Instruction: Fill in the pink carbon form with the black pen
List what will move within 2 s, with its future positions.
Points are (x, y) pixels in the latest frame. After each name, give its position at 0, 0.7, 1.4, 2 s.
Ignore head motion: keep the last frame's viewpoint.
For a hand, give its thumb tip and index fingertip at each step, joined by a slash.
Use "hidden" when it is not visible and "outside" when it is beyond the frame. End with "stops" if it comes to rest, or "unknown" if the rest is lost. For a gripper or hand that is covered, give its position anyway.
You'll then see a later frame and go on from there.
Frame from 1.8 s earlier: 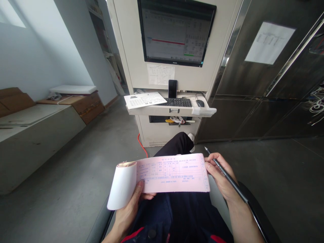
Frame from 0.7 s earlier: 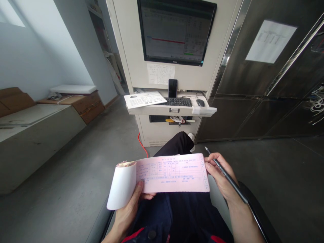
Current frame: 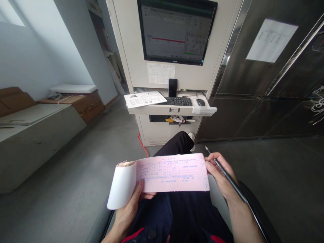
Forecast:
black pen: (226, 175) (226, 175) (225, 175) (220, 176)

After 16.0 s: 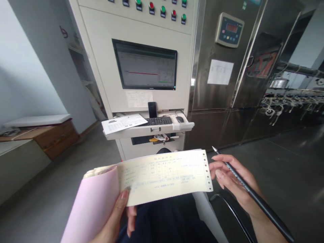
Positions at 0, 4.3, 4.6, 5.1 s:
multi-part carbon form pad: (142, 184) (131, 171) (148, 178) (158, 199)
black pen: (249, 190) (229, 179) (202, 203) (179, 229)
left hand: (133, 186)/(136, 213) (132, 191)/(136, 181) (145, 199)/(153, 189) (171, 228)/(173, 203)
right hand: (218, 172)/(214, 161) (215, 184)/(214, 176) (189, 211)/(184, 197) (173, 233)/(161, 230)

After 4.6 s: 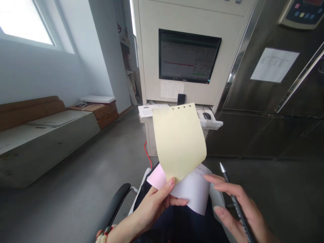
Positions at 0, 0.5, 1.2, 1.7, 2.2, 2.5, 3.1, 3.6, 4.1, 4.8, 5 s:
multi-part carbon form pad: (179, 162) (187, 183) (188, 188) (199, 193) (199, 195) (200, 196) (202, 196) (197, 186) (193, 181) stops
black pen: (237, 205) (209, 218) (240, 211) (261, 214) (261, 217) (262, 217) (268, 220) (281, 212) (279, 208) (282, 209) (284, 210)
left hand: (176, 179)/(182, 173) (199, 213)/(198, 192) (186, 187)/(185, 184) (177, 183)/(176, 181) (175, 179)/(177, 179) (172, 179)/(176, 178) (188, 188)/(184, 187) (178, 180)/(182, 194) (173, 177)/(179, 194) (174, 177)/(179, 196) (174, 177)/(179, 193)
right hand: (218, 206)/(216, 191) (201, 219)/(191, 211) (217, 182)/(215, 175) (227, 181)/(228, 187) (228, 184)/(228, 194) (228, 184)/(227, 193) (233, 185)/(231, 194) (239, 173)/(235, 177) (238, 176)/(243, 177) (240, 175)/(246, 177) (240, 175)/(247, 177)

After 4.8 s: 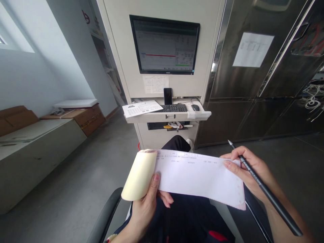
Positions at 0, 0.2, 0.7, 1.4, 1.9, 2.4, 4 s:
black pen: (262, 186) (264, 187) (267, 185) (263, 186) (266, 187) (266, 187) (253, 195)
left hand: (162, 175)/(169, 193) (162, 176)/(169, 190) (164, 181)/(172, 201) (162, 175)/(173, 193) stops
right hand: (225, 162)/(231, 163) (225, 162)/(232, 163) (228, 160)/(237, 162) (225, 163)/(222, 160) (227, 162)/(225, 160) (229, 159)/(225, 155) (223, 179)/(212, 170)

